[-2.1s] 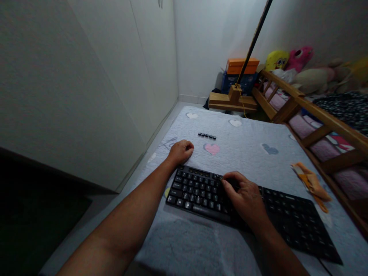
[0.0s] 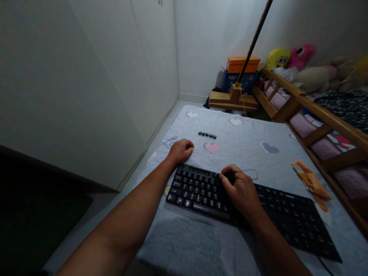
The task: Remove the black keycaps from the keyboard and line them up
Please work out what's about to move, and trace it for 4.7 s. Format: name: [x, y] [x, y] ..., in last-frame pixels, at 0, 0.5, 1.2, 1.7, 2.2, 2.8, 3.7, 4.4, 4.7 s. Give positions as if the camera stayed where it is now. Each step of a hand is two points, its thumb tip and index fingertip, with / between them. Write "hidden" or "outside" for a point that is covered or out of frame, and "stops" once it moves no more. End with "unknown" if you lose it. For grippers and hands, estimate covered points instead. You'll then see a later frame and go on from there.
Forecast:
left hand: [191, 149]/[193, 149] [191, 149]/[193, 149] [191, 149]/[193, 149] [191, 149]/[193, 149] [191, 149]/[193, 149] [191, 149]/[193, 149] [191, 149]/[193, 149] [211, 172]/[215, 166] [214, 172]/[215, 171]

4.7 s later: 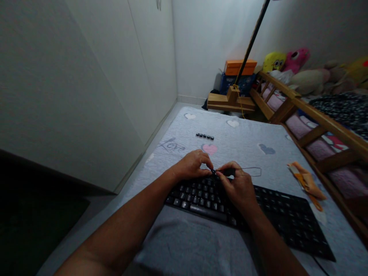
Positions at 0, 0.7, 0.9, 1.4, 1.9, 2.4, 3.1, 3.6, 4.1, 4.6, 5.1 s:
wire keycap puller with black handle: [231, 172] [230, 172] [227, 171] [234, 143] [223, 134] [221, 134] [222, 133] [252, 149] [239, 181] [237, 184] [235, 184]
black keycap: [214, 172] [214, 169] [215, 169] [224, 146] [217, 139] stops
left hand: [211, 173]/[213, 172] [211, 171]/[213, 169] [211, 171]/[213, 169] [194, 150]/[194, 149] [188, 148]/[190, 149] stops
right hand: [219, 172]/[219, 173] [222, 172]/[218, 167] [218, 173]/[215, 168] [226, 149]/[225, 147] [220, 141]/[218, 139] [219, 141]/[217, 139] [218, 141]/[218, 137] [251, 142]/[241, 148] [229, 183]/[227, 179] [229, 185]/[227, 185] [228, 183]/[226, 185]

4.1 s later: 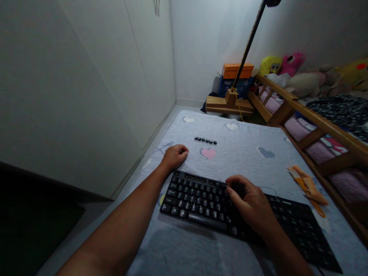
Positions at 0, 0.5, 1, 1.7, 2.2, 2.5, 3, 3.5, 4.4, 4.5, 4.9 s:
wire keycap puller with black handle: [239, 188] [237, 191] [234, 190] [224, 183] [224, 185] [229, 187] [227, 191] [234, 189] [231, 186] [230, 186] [231, 183]
left hand: [187, 154]/[188, 154] [187, 153]/[188, 154] [187, 153]/[188, 154] [187, 153]/[188, 154] [187, 153]/[188, 154] [187, 153]/[188, 154] [187, 153]/[188, 154] [187, 153]/[188, 154] [187, 153]/[188, 154] [187, 154]/[188, 154] [197, 160]/[200, 159]
right hand: [228, 189]/[226, 186] [229, 192]/[227, 192] [228, 190]/[225, 192] [223, 185]/[219, 184] [224, 187]/[219, 187] [222, 187]/[221, 187] [218, 189]/[219, 191] [225, 187]/[225, 189] [223, 186]/[221, 186] stops

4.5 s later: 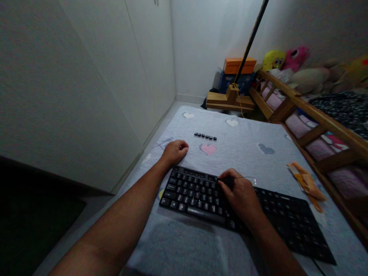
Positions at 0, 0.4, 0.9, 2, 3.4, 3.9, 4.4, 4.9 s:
wire keycap puller with black handle: [229, 181] [231, 178] [231, 174] [238, 177] [226, 135] [223, 134] stops
black keycap: [217, 179] [217, 179] [217, 179] [215, 175] [221, 139] stops
left hand: [187, 149]/[188, 150] [197, 156]/[199, 155] [205, 169]/[207, 169] [211, 176]/[214, 174] [190, 150]/[190, 152] stops
right hand: [222, 181]/[220, 181] [221, 179]/[221, 179] [222, 177]/[222, 177] [231, 180]/[229, 182] [223, 141]/[221, 140] stops

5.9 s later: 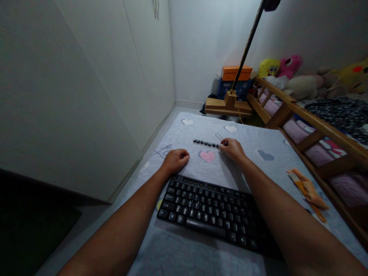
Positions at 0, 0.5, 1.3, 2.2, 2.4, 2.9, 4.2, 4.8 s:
wire keycap puller with black handle: [224, 141] [254, 164] [238, 199] [237, 199] [240, 197] [239, 195] [237, 188] [238, 184]
right hand: [220, 146]/[220, 145] [253, 154]/[244, 163] [229, 198]/[227, 196] [230, 198]/[226, 197] [232, 195]/[229, 196] [231, 194]/[228, 194] [229, 190]/[228, 190] [230, 188]/[229, 187]

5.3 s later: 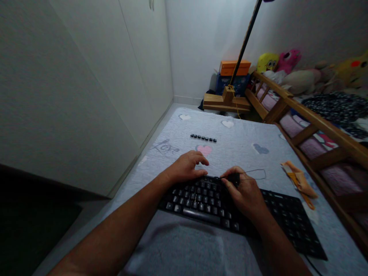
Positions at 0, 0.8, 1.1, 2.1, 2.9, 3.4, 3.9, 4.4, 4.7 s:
wire keycap puller with black handle: [234, 177] [235, 181] [233, 183] [234, 144] [223, 136] [223, 136] [222, 137] [237, 135] [255, 160]
black keycap: [219, 179] [216, 178] [215, 177] [225, 147] [219, 141] stops
left hand: [205, 173]/[208, 167] [211, 180]/[213, 178] [212, 180]/[214, 177] [188, 154]/[188, 155] stops
right hand: [225, 178]/[223, 179] [227, 182]/[224, 181] [229, 182]/[224, 185] [228, 149]/[226, 148] [221, 142]/[219, 141] [221, 143]/[219, 141] [221, 142]/[219, 141] [232, 138]/[228, 141] [251, 153]/[245, 163]

